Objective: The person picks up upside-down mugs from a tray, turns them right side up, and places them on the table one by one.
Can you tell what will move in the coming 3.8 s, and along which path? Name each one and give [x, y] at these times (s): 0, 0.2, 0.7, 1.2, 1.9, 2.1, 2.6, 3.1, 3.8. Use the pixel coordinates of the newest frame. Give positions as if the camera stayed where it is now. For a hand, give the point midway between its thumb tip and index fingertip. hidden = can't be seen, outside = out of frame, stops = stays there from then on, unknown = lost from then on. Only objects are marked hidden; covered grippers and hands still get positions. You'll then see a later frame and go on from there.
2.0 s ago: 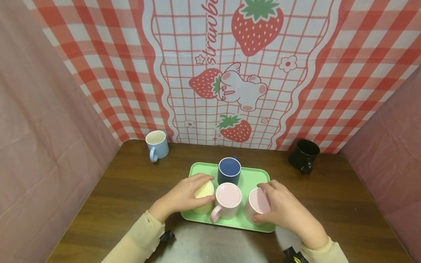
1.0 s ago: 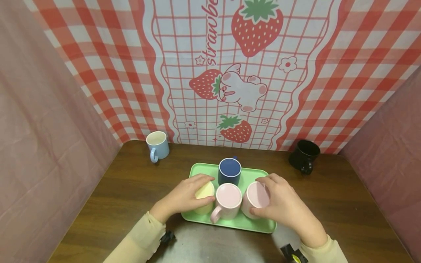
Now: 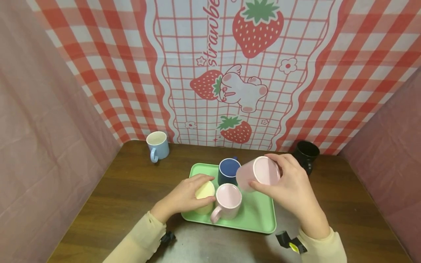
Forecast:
pink mug: [258, 175] [256, 174] [259, 174] [261, 175] [257, 168] [254, 164] [247, 157] [246, 154] [241, 158]
left hand: [218, 188] [218, 188] [218, 188] [218, 188] [218, 188] [218, 188] [218, 181] [227, 169] [229, 171]
right hand: [262, 170] [260, 169] [263, 166] [264, 168] [270, 159] [269, 156] [261, 155] [261, 155] [256, 159]

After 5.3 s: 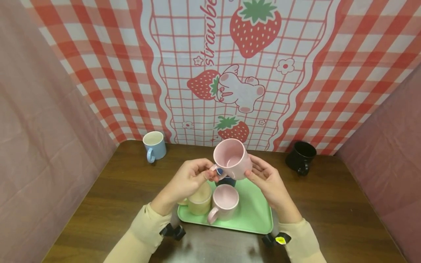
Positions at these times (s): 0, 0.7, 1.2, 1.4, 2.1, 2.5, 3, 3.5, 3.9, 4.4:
pink mug: [232, 159] [208, 141] [190, 138] [188, 140] [183, 146] stops
left hand: [221, 174] [201, 157] [188, 149] [187, 150] [185, 153] [186, 154] [187, 155] [187, 155] [187, 155] [182, 156]
right hand: [249, 163] [248, 171] [241, 189] [234, 195] [230, 195] stops

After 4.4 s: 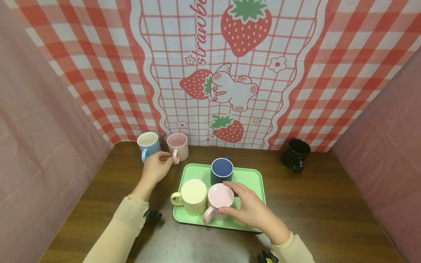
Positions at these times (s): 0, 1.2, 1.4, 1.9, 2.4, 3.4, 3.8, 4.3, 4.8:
yellow mug: [194, 197] [194, 197] [194, 197] [194, 197] [194, 196] [188, 191] [182, 173] [183, 156] [189, 144]
left hand: [177, 156] [185, 196] [185, 197] [182, 197] [180, 194] [175, 180] [168, 165] [176, 158] [190, 152]

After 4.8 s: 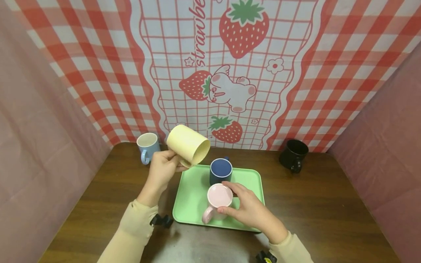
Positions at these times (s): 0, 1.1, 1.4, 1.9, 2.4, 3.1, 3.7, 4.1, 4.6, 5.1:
yellow mug: [188, 145] [201, 140] [203, 142] [207, 144] [211, 146] stops
left hand: [189, 153] [207, 156] [209, 157] [213, 159] [216, 161] [217, 164] [218, 166] [219, 165] stops

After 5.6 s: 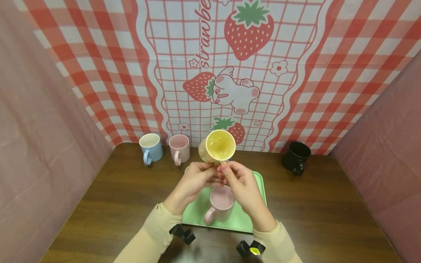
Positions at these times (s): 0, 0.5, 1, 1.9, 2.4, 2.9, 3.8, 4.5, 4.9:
yellow mug: [218, 148] [218, 148] [218, 148] [235, 141] [250, 139] [264, 142] [270, 152] stops
left hand: [227, 168] [228, 169] [228, 170] [213, 176] [216, 184] [222, 189] [226, 196] stops
right hand: [224, 168] [225, 168] [226, 167] [243, 160] [257, 155] [269, 155] [275, 161] stops

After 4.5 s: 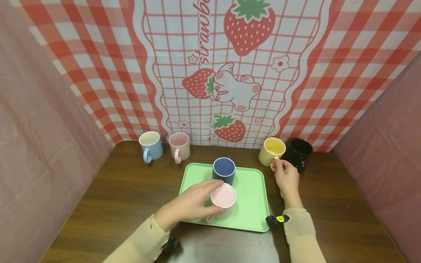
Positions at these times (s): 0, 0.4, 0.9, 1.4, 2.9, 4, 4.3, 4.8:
right hand: [278, 160] [278, 159] [277, 159] [277, 159] [236, 157] [237, 161] [239, 162] [241, 162]

